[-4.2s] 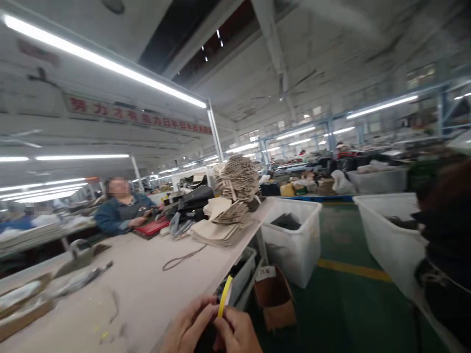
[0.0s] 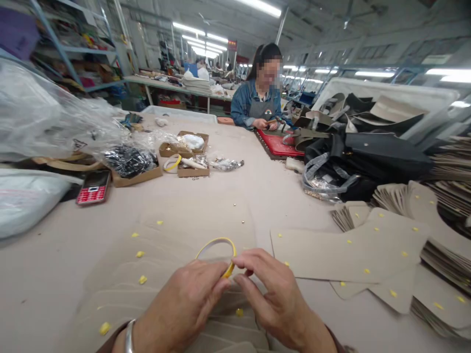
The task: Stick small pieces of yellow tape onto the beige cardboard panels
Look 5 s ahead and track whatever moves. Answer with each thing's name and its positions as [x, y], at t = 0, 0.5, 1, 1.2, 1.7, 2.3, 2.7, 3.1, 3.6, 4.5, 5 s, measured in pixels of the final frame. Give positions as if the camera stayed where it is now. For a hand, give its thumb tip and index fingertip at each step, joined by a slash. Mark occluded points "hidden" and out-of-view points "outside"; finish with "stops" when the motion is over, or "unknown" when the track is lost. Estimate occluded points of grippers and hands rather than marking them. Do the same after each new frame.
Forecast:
yellow tape roll: [216, 258] [201, 254] [211, 212] [215, 212] [209, 230] [206, 228] [206, 228] [206, 223] [209, 228] [207, 225] [205, 225]
left hand: [226, 279]/[232, 284] [213, 274]/[221, 265] [231, 222]/[229, 233] [238, 229]/[235, 241] [219, 245]/[223, 250] [217, 242]/[220, 246] [216, 242]/[220, 246] [215, 235]/[221, 238] [225, 238]/[228, 221] [220, 232]/[221, 236] [218, 234]/[222, 238]
right hand: [242, 280]/[229, 267] [228, 270]/[221, 279] [242, 223]/[241, 228] [244, 220]/[245, 225] [241, 221]/[244, 227] [245, 221]/[247, 220] [241, 222]/[240, 228] [245, 241]/[243, 247] [231, 237]/[224, 234] [240, 220]/[240, 224] [241, 230]/[242, 234]

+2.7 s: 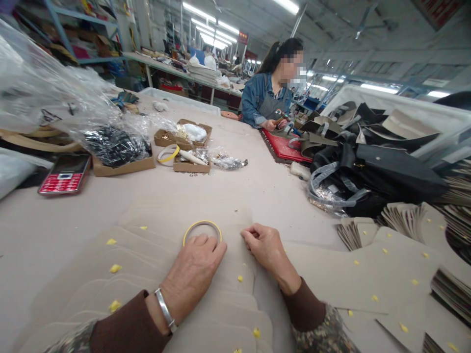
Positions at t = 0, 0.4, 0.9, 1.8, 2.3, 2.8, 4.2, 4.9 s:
left hand: [214, 255]/[218, 260] [215, 249]/[221, 253] [228, 259]/[234, 236] [221, 246]/[222, 250] [217, 246]/[222, 250] [216, 248]/[221, 251] [224, 251]/[234, 231] [225, 250]/[227, 259]
right hand: [244, 232]/[242, 238] [247, 256]/[245, 263] [236, 256]/[228, 252] [245, 231]/[243, 235] [244, 243]/[244, 247] [241, 248]/[239, 255] [236, 253]/[230, 245] [235, 243]/[234, 250]

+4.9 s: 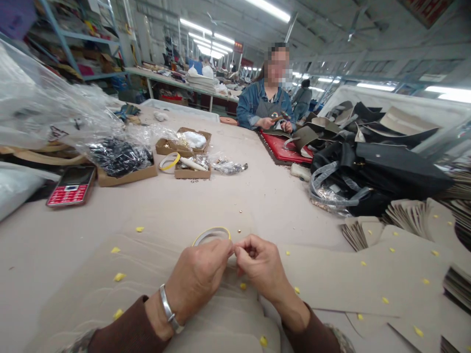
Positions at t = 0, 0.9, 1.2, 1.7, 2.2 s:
yellow tape roll: [212, 240] [206, 242] [205, 241] [205, 233] [198, 235]
left hand: [227, 255]/[229, 264] [211, 260]/[222, 265] [212, 259]/[222, 264] [216, 249]/[223, 251] [207, 250]/[216, 250]
right hand: [237, 248]/[236, 254] [240, 230]/[240, 224] [242, 235]/[240, 240] [240, 245]/[239, 252] [249, 242]/[249, 232]

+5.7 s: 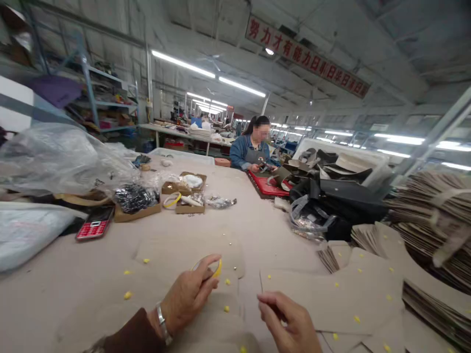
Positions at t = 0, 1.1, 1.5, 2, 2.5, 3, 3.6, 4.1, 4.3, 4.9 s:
yellow tape roll: [209, 268] [207, 262] [209, 253] [205, 258] [204, 259] [207, 252] [211, 254] [209, 253] [209, 254] [205, 256]
left hand: [214, 276]/[220, 257] [219, 275]/[221, 286] [222, 268]/[223, 275] [213, 272]/[217, 276] [215, 271]/[217, 276] [217, 263]/[221, 266] [222, 265]/[228, 250] [220, 263]/[221, 274] [218, 266]/[221, 273] [208, 271]/[217, 275]

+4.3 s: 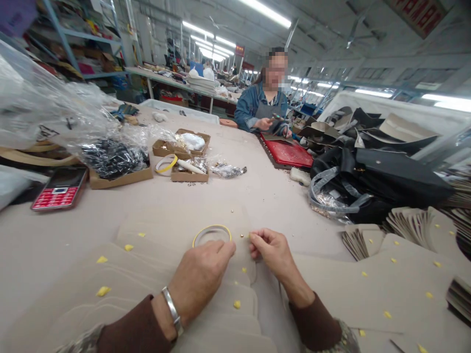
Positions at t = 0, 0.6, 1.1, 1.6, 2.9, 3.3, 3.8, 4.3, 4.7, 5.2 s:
yellow tape roll: [213, 239] [208, 238] [207, 241] [198, 237] [206, 239] [205, 239] [202, 235] [200, 235] [209, 237] [211, 239]
left hand: [225, 256]/[229, 265] [213, 257]/[223, 262] [211, 256]/[224, 260] [208, 252]/[217, 259] [221, 253]/[225, 261] [214, 256]/[222, 260] [212, 251]/[220, 254] [216, 244]/[219, 250] [223, 247]/[232, 226] [223, 249]/[227, 250]
right hand: [247, 234]/[247, 242] [242, 236]/[242, 237] [243, 236]/[242, 245] [239, 254]/[238, 259] [241, 233]/[242, 239] [237, 235]/[237, 241] [242, 233]/[242, 236] [240, 242]/[238, 248] [238, 247]/[230, 241] [236, 248]/[229, 252]

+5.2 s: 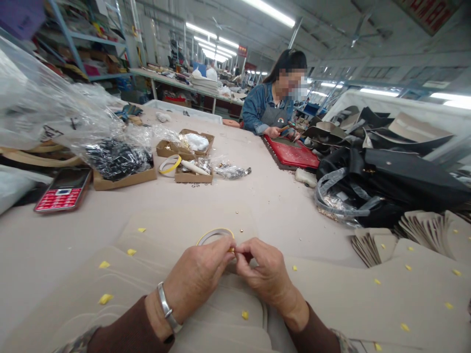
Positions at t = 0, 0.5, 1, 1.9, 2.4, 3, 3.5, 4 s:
yellow tape roll: [217, 243] [212, 241] [210, 241] [205, 232] [214, 242] [211, 236] [211, 222] [211, 232]
left hand: [230, 255]/[234, 256] [227, 255]/[230, 263] [216, 258]/[227, 263] [218, 247]/[223, 252] [231, 253]/[235, 230] [227, 251]/[228, 261] [224, 235]/[229, 233] [224, 246]/[227, 247]
right hand: [244, 254]/[236, 258] [245, 233]/[245, 239] [242, 231]/[242, 235] [240, 234]/[239, 239] [238, 251]/[232, 246] [241, 243]/[239, 248] [248, 224]/[248, 228] [248, 250]/[250, 255]

